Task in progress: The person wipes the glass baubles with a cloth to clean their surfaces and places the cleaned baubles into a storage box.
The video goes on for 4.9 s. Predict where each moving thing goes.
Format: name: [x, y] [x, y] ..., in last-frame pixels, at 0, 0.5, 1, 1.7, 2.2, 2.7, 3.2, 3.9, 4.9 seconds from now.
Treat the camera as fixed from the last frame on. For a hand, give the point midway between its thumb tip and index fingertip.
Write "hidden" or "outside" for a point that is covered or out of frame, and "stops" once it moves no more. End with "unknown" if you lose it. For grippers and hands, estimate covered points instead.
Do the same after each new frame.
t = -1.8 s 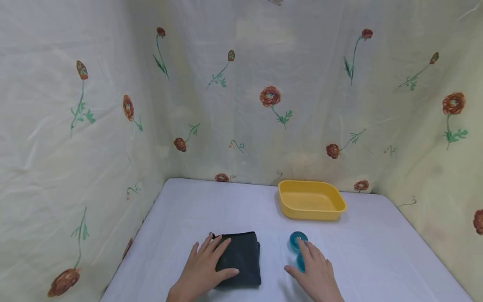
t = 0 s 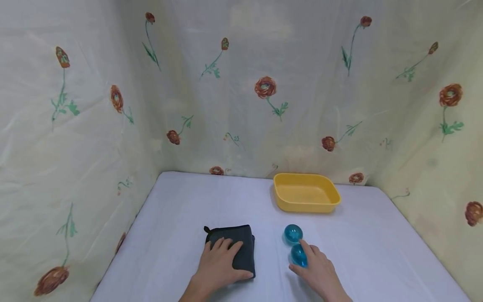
dark gray cloth: [232, 251] [232, 251] [232, 251] [229, 251] [229, 248] [230, 246] [234, 242] [234, 236] [239, 240]
blue glass bauble: [300, 255] [300, 255] [300, 255] [298, 259] [296, 260] [296, 259] [294, 256] [292, 250] [285, 245]
left hand: [256, 250] [258, 251] [258, 251] [256, 250] [253, 247] [249, 242] [247, 235] [247, 228] [252, 223]
right hand: [300, 247] [302, 250] [301, 252] [301, 253] [299, 253] [298, 252] [297, 247] [293, 242] [287, 236]

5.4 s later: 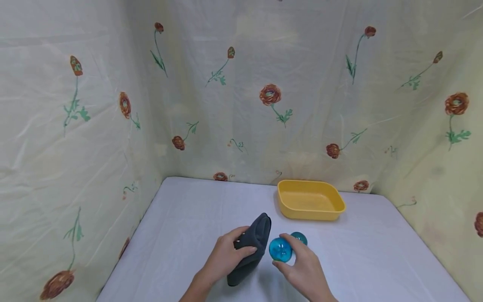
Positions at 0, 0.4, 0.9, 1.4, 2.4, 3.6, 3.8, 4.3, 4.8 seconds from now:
blue glass bauble: [281, 250] [276, 250] [273, 251] [270, 250] [267, 247] [267, 244] stops
right hand: [282, 240] [278, 240] [276, 242] [275, 241] [270, 241] [275, 229] [277, 227] [275, 227] [273, 232]

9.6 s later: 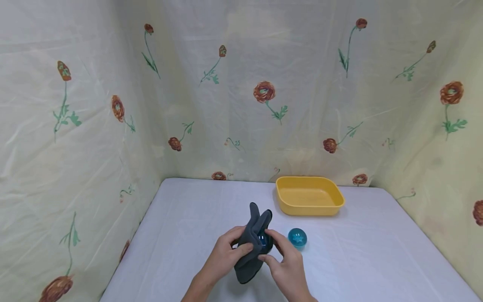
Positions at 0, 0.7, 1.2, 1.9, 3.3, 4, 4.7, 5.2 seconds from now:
right hand: [270, 235] [274, 231] [276, 227] [272, 229] [271, 235] [274, 230] [275, 230] [272, 235]

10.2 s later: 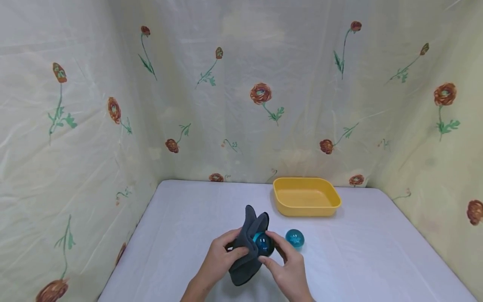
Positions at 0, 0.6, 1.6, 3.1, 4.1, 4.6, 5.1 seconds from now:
blue glass bauble: [263, 244] [265, 241] [274, 230] [290, 211] [295, 204] [295, 200] [295, 199]
left hand: [258, 230] [256, 228] [252, 226] [248, 226] stops
right hand: [269, 235] [272, 231] [281, 222] [294, 204] [298, 197] [297, 193] [297, 191]

